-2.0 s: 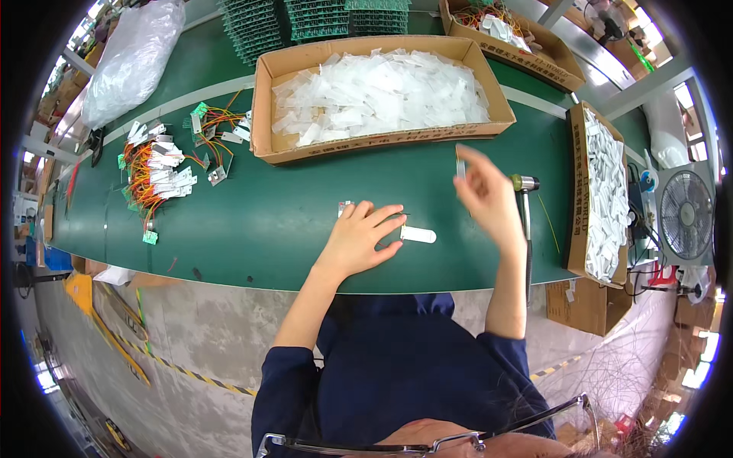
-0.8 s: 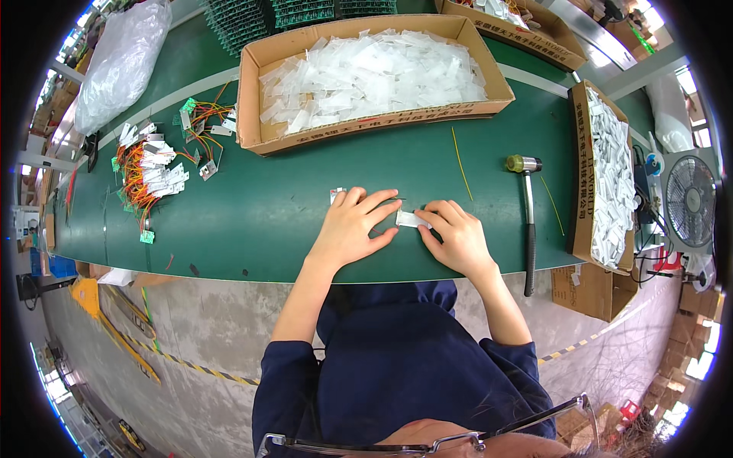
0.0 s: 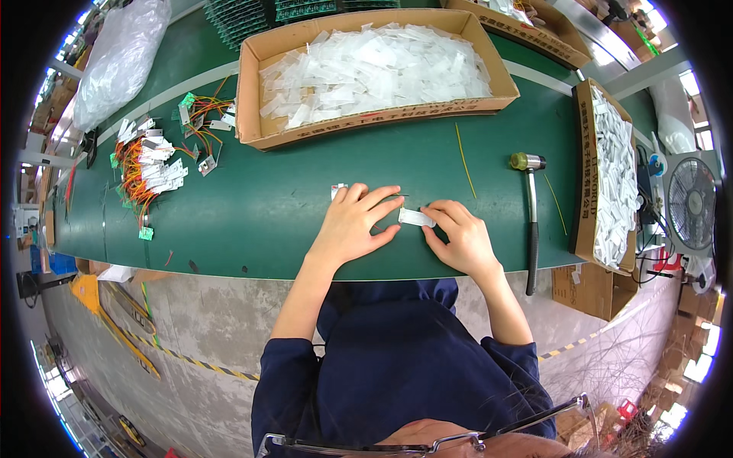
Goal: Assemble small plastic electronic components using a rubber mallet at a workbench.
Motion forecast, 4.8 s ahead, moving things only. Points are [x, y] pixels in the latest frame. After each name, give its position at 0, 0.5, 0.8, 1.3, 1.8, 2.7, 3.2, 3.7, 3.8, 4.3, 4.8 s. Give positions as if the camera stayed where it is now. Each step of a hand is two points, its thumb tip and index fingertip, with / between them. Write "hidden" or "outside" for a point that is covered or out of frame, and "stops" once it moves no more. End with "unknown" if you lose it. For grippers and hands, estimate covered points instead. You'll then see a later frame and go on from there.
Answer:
rubber mallet with black grip: [533, 206] [530, 208] [525, 213] [461, 253] [473, 240] [530, 211] stops
clear plastic cover: [417, 218] [416, 218] [416, 218] [416, 218] [416, 218] [416, 218] [412, 223] [419, 274] [421, 280] [423, 293] [448, 258]
white plastic housing: [417, 218] [417, 218] [417, 218] [417, 218] [417, 218] [417, 218] [411, 222] [418, 274] [420, 281] [422, 294] [446, 258]
small circuit boards joined by coloured wires: [338, 190] [338, 189] [337, 189] [337, 188] [335, 188] [337, 190] [388, 223] [390, 281] [392, 289] [393, 290] [402, 247]
left hand: [392, 227]/[401, 201] [391, 228]/[400, 203] [392, 225]/[398, 201] [391, 226]/[399, 201] [390, 227]/[396, 199] [390, 229]/[398, 200] [395, 235]/[399, 206] [395, 264]/[397, 258] [397, 271]/[401, 269] [399, 284]/[406, 282] [393, 271]/[390, 254]
right hand: [428, 226]/[425, 212] [528, 248]/[541, 239] [520, 258]/[527, 243] [478, 305]/[481, 273] [480, 291]/[487, 256] [524, 238]/[531, 223] [420, 233]/[417, 216] [430, 282]/[417, 262] [428, 287]/[418, 265] [427, 304]/[421, 277] [445, 270]/[456, 244]

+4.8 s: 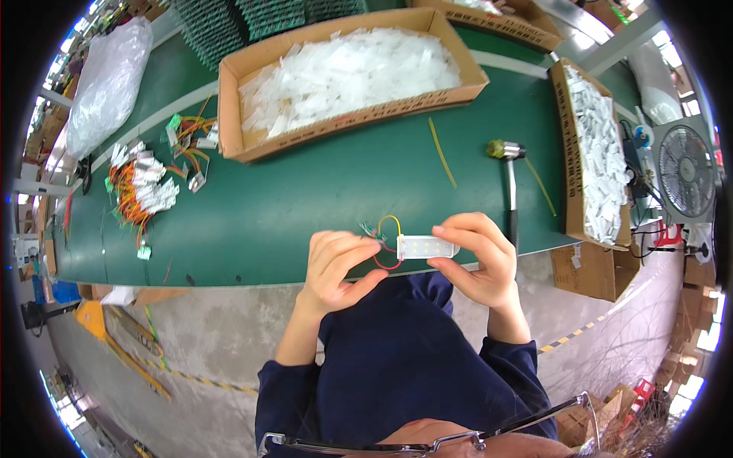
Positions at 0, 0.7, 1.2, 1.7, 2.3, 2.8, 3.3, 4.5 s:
clear plastic cover: [428, 246] outside hidden hidden hidden hidden hidden hidden
white plastic housing: [427, 247] outside hidden hidden hidden hidden hidden hidden
small circuit boards joined by coloured wires: [383, 240] outside hidden hidden hidden hidden hidden hidden
white plastic housing: hidden hidden hidden [579, 116] [419, 194] [397, 216] [393, 214] hidden
left hand: [379, 267]/[372, 248] [362, 245]/[361, 231] [356, 240]/[357, 228] unknown
right hand: [427, 259]/[433, 231] outside [581, 65]/[578, 62] [578, 118]/[579, 114] [424, 204]/[436, 198] [403, 222]/[398, 210] [399, 223]/[397, 205] unknown

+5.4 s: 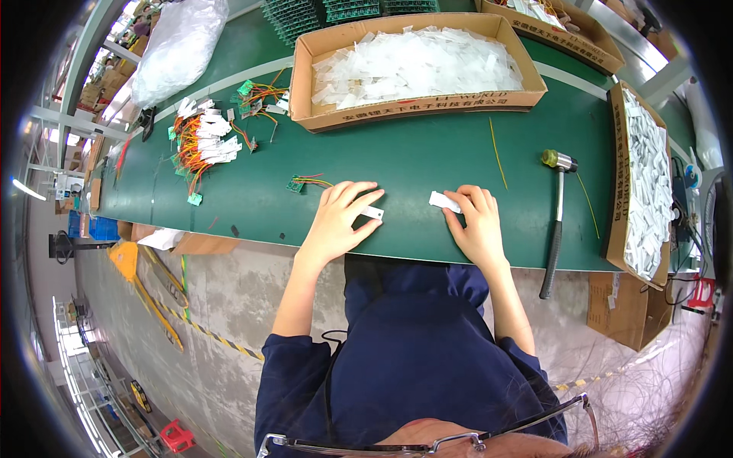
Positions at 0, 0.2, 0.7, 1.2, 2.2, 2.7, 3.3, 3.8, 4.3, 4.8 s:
white plastic housing: [446, 202] [445, 202] [443, 213] [436, 211] [433, 210] stops
green circuit board wired to a white LED strip: [324, 185] [322, 183] [361, 214] [363, 215] [351, 213] [350, 209] [354, 227] [359, 211] [366, 197] [363, 192]
left hand: [376, 222]/[379, 196] [360, 218]/[363, 200] [429, 225]/[429, 211] [426, 218]/[429, 204] [409, 209]/[408, 203] [412, 215]/[410, 212] [417, 221]/[412, 211] [417, 222]/[409, 203] [415, 222]/[417, 198] [417, 224]/[421, 198]
right hand: [446, 211]/[448, 194] [446, 211]/[448, 194] [444, 220]/[442, 196] [446, 220]/[442, 211] [439, 219]/[439, 214] unknown

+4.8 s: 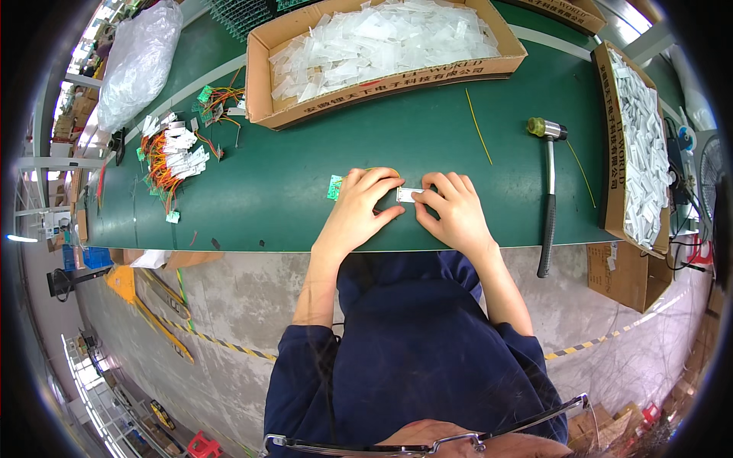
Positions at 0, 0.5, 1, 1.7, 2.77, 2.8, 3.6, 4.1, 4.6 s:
green circuit board wired to a white LED strip: [338, 185] [338, 184] [338, 182] [340, 180] [346, 169] [345, 169] [367, 165] [365, 160] [363, 157]
left hand: [399, 212]/[401, 183] [400, 212]/[402, 183] [396, 205]/[402, 182] [398, 213]/[404, 186] [397, 210]/[399, 184] [397, 210]/[400, 184] [403, 209]/[402, 183] [404, 202]/[406, 178] [403, 197]/[406, 175]

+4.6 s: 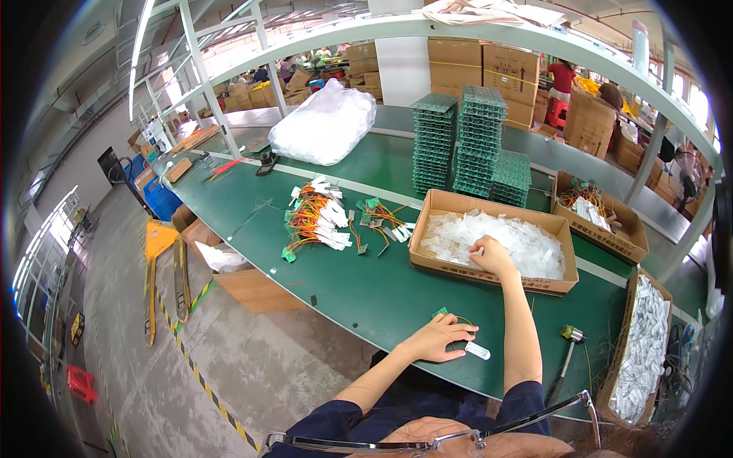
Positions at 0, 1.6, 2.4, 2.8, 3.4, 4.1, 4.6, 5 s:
rubber mallet with black grip: [565, 366] [565, 366] [565, 366] [565, 366] [565, 366] [564, 374] [526, 380] [495, 389]
clear plastic cover: [473, 250] [501, 363] [478, 350] stops
right hand: [471, 257]/[472, 253] [489, 372]/[504, 359] [474, 360]/[477, 352] [475, 360]/[479, 350] [491, 351]/[491, 341] [547, 400]/[564, 392] [516, 422]/[532, 404] [495, 431]/[508, 412]

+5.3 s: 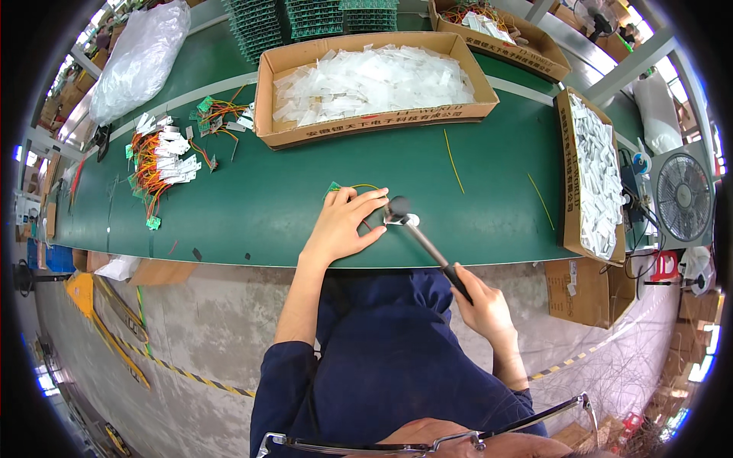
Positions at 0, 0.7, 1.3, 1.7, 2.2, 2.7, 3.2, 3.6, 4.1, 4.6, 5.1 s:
rubber mallet with black grip: [431, 247] [520, 215] stops
white plastic housing: [404, 220] [404, 220] [404, 220] [399, 217] [470, 137] [488, 19] hidden hidden hidden hidden hidden
green circuit board wired to a white LED strip: [348, 187] [349, 186] [348, 187] [348, 187] [455, 179] [468, 10] hidden hidden hidden hidden hidden
clear plastic cover: [404, 220] [404, 220] [404, 220] [399, 217] [470, 137] [488, 19] hidden hidden hidden hidden hidden
white plastic housing: hidden hidden hidden hidden hidden hidden hidden [576, 155] [489, 145] [423, 193] [416, 202]
left hand: [382, 230]/[385, 203] [382, 230]/[386, 203] [380, 231]/[386, 203] [379, 231]/[386, 203] [347, 210]/[353, 199] [349, 221]/[354, 210] [357, 212]/[360, 205] [355, 209]/[356, 207] [356, 206]/[358, 205] [359, 207]/[359, 205] [204, 186]/[200, 176]
right hand: [454, 291]/[459, 264] [514, 245]/[520, 233] [493, 240]/[497, 226] [404, 230]/[405, 209] [469, 148]/[480, 151] [480, 20]/[494, 25] [587, 132]/[585, 128] [575, 156]/[577, 153] [499, 138]/[493, 131] [422, 204]/[425, 183] [420, 211]/[420, 194]

